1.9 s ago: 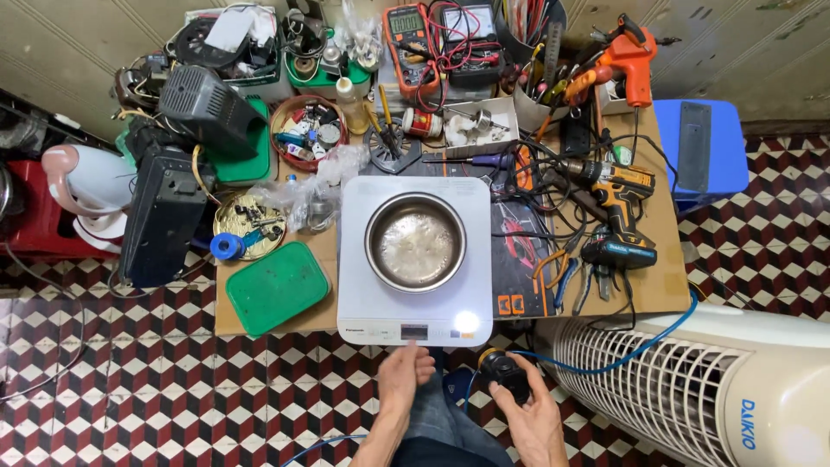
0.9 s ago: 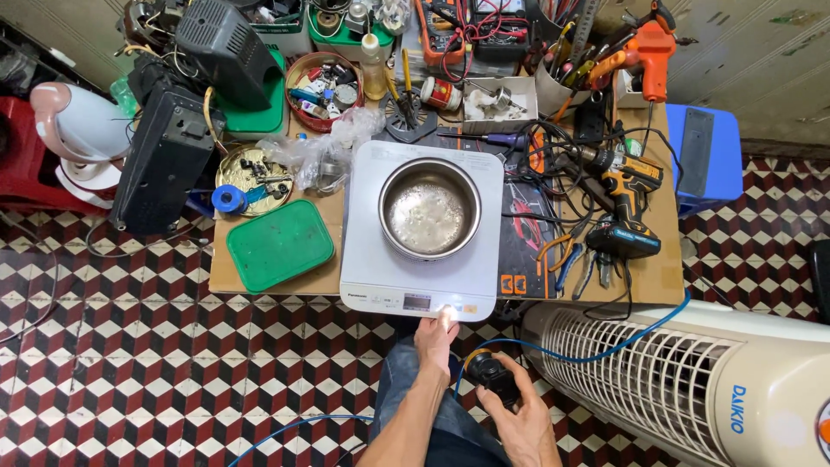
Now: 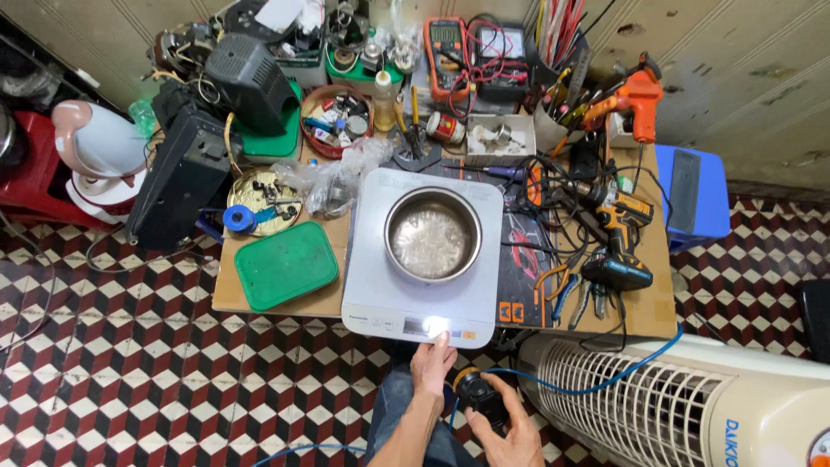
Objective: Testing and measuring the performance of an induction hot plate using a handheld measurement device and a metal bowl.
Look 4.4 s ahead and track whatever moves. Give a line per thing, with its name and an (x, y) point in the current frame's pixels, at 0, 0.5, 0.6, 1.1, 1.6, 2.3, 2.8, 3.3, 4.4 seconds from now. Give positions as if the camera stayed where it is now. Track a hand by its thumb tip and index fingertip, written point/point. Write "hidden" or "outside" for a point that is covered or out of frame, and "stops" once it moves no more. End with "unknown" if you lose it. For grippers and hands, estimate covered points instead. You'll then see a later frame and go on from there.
black and yellow handheld flashlight: (481, 397) (475, 392) (474, 393) (472, 390) (480, 376) (513, 390) (489, 399) (479, 400) (473, 402)
right hand: (470, 410)/(484, 377) (467, 409)/(480, 375) (465, 407)/(479, 375) (465, 403)/(480, 372) (469, 393)/(489, 361) (502, 401)/(519, 377) (476, 405)/(494, 381) (469, 414)/(483, 382) (465, 417)/(481, 384)

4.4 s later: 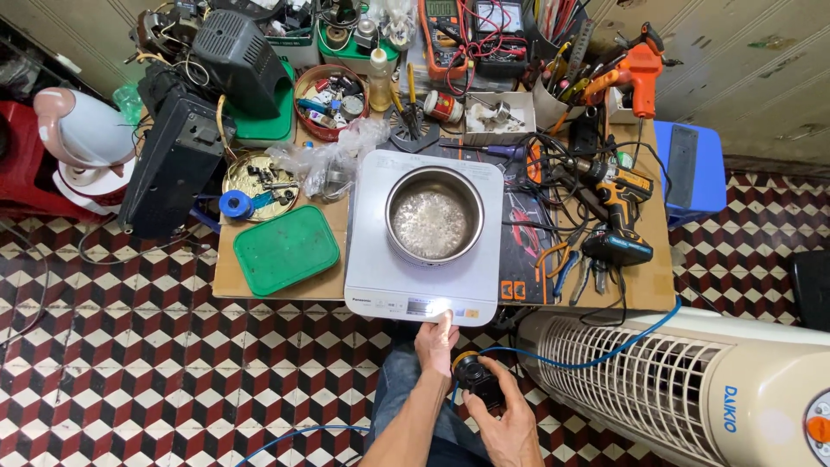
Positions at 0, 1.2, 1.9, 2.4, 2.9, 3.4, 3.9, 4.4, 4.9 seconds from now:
black and yellow handheld flashlight: (476, 377) (483, 388) (479, 385) (485, 393) (448, 374) (406, 344) (404, 344) (405, 348) (405, 353)
left hand: (446, 313)/(447, 315) (445, 310)/(447, 310) (448, 309)/(448, 312) (450, 305)/(450, 311) (441, 358)/(448, 363) (420, 352)/(398, 326) (421, 351)/(398, 323) (419, 357)/(396, 327) (421, 363)/(397, 333)
right hand: (468, 393)/(483, 360) (472, 401)/(488, 370) (467, 399)/(482, 367) (471, 407)/(487, 377) (439, 400)/(464, 358) (475, 340)/(476, 333) (466, 312)/(465, 304) stops

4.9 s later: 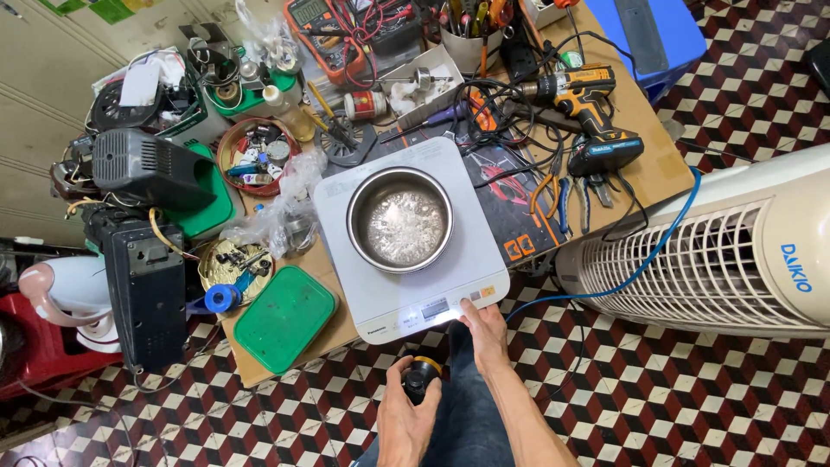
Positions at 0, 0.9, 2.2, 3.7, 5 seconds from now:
black and yellow handheld flashlight: (419, 377) (422, 377) (409, 373) (400, 376) (394, 389)
left hand: (437, 382)/(405, 360) (437, 383)/(406, 355) (423, 374)/(395, 366) (413, 376)/(390, 370) (407, 391)/(382, 379)
right hand: (466, 302)/(467, 290) (499, 295)/(497, 282) (496, 303)/(505, 280) (484, 302)/(488, 295) (490, 301)/(488, 298)

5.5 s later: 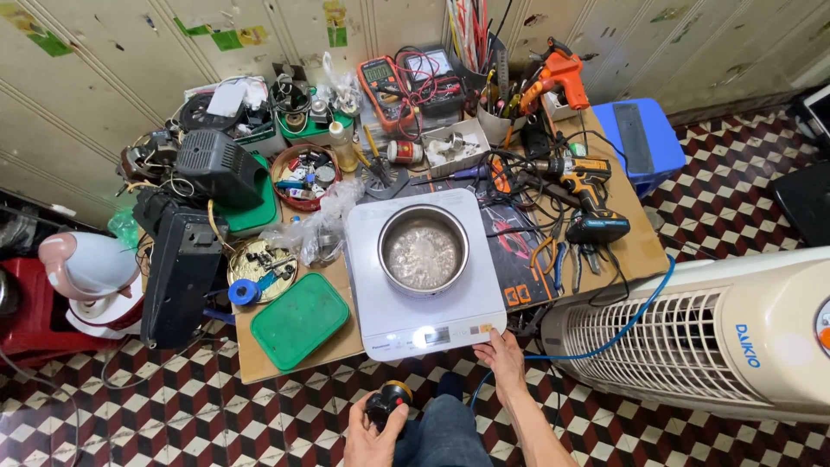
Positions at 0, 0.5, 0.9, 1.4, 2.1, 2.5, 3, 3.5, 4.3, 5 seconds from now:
black and yellow handheld flashlight: (386, 403) (389, 404) (389, 404) (392, 402) (391, 402) (390, 401) (385, 408) (384, 410) (404, 412) (404, 416)
left hand: (401, 407)/(378, 395) (403, 404)/(376, 395) (403, 404)/(377, 396) (405, 402)/(379, 393) (404, 402)/(379, 393) (404, 402)/(378, 393) (400, 413)/(376, 399) (398, 415)/(374, 401) (424, 424)/(395, 391) (424, 427)/(395, 396)
right hand: (495, 329)/(487, 324) (500, 330)/(489, 327) (500, 331)/(488, 329) (502, 331)/(491, 327) (499, 331)/(492, 325) (500, 330)/(493, 324) (492, 327)/(489, 323) (493, 322)/(488, 324) (493, 322)/(487, 324) (460, 337)/(456, 336)

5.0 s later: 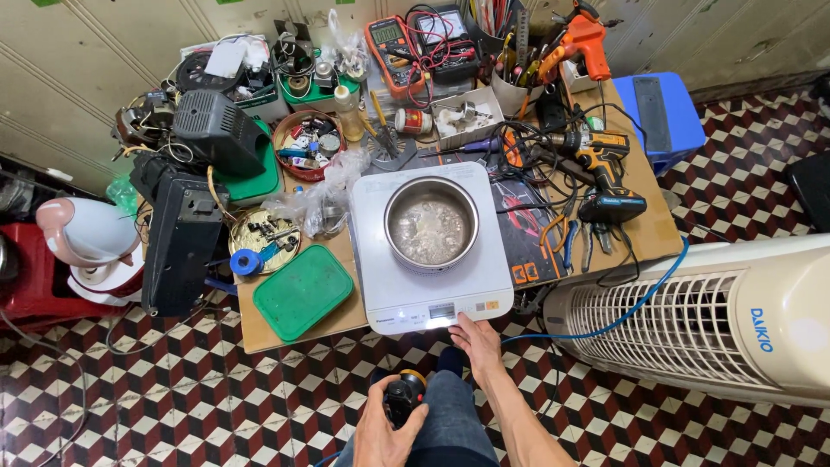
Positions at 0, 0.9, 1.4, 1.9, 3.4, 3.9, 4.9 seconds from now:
black and yellow handheld flashlight: (403, 396) (398, 398) (405, 394) (410, 382) (398, 375) (391, 371) (281, 315)
left hand: (424, 407)/(394, 375) (420, 411)/(389, 378) (426, 406)/(398, 372) (429, 395)/(401, 365) (420, 383)/(393, 356) (412, 376)/(387, 354) (296, 310)/(266, 311)
right hand: (461, 316)/(458, 315) (493, 304)/(489, 301) (497, 311)/(490, 302) (508, 359)/(505, 353) (492, 366)/(489, 365) (487, 365)/(484, 365) (528, 364)/(524, 363)

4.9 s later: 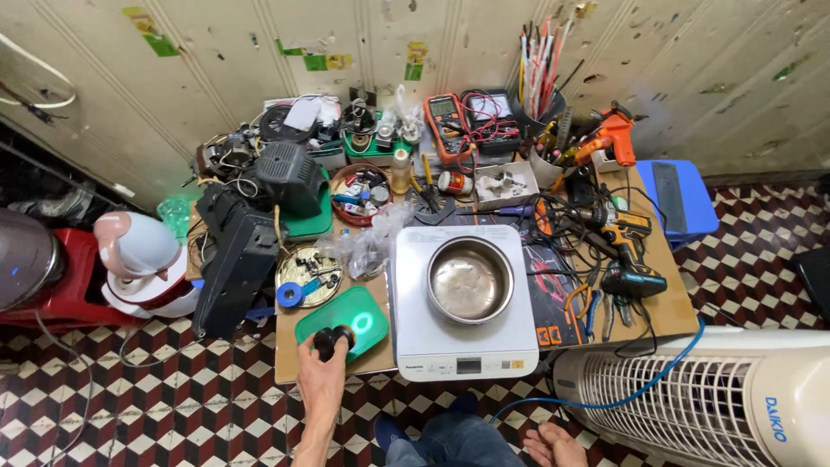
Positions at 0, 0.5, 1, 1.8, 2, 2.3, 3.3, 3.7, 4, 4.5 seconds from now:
black and yellow handheld flashlight: (332, 341) (333, 319) (337, 317) (343, 314) stops
left hand: (344, 339)/(314, 336) (350, 318)/(321, 312) unknown
right hand: (547, 428)/(542, 427) (551, 401)/(546, 401) (546, 381)/(541, 380) (521, 305)/(538, 300) (515, 308)/(528, 306) (507, 305)/(519, 306) (528, 382)/(532, 378) unknown

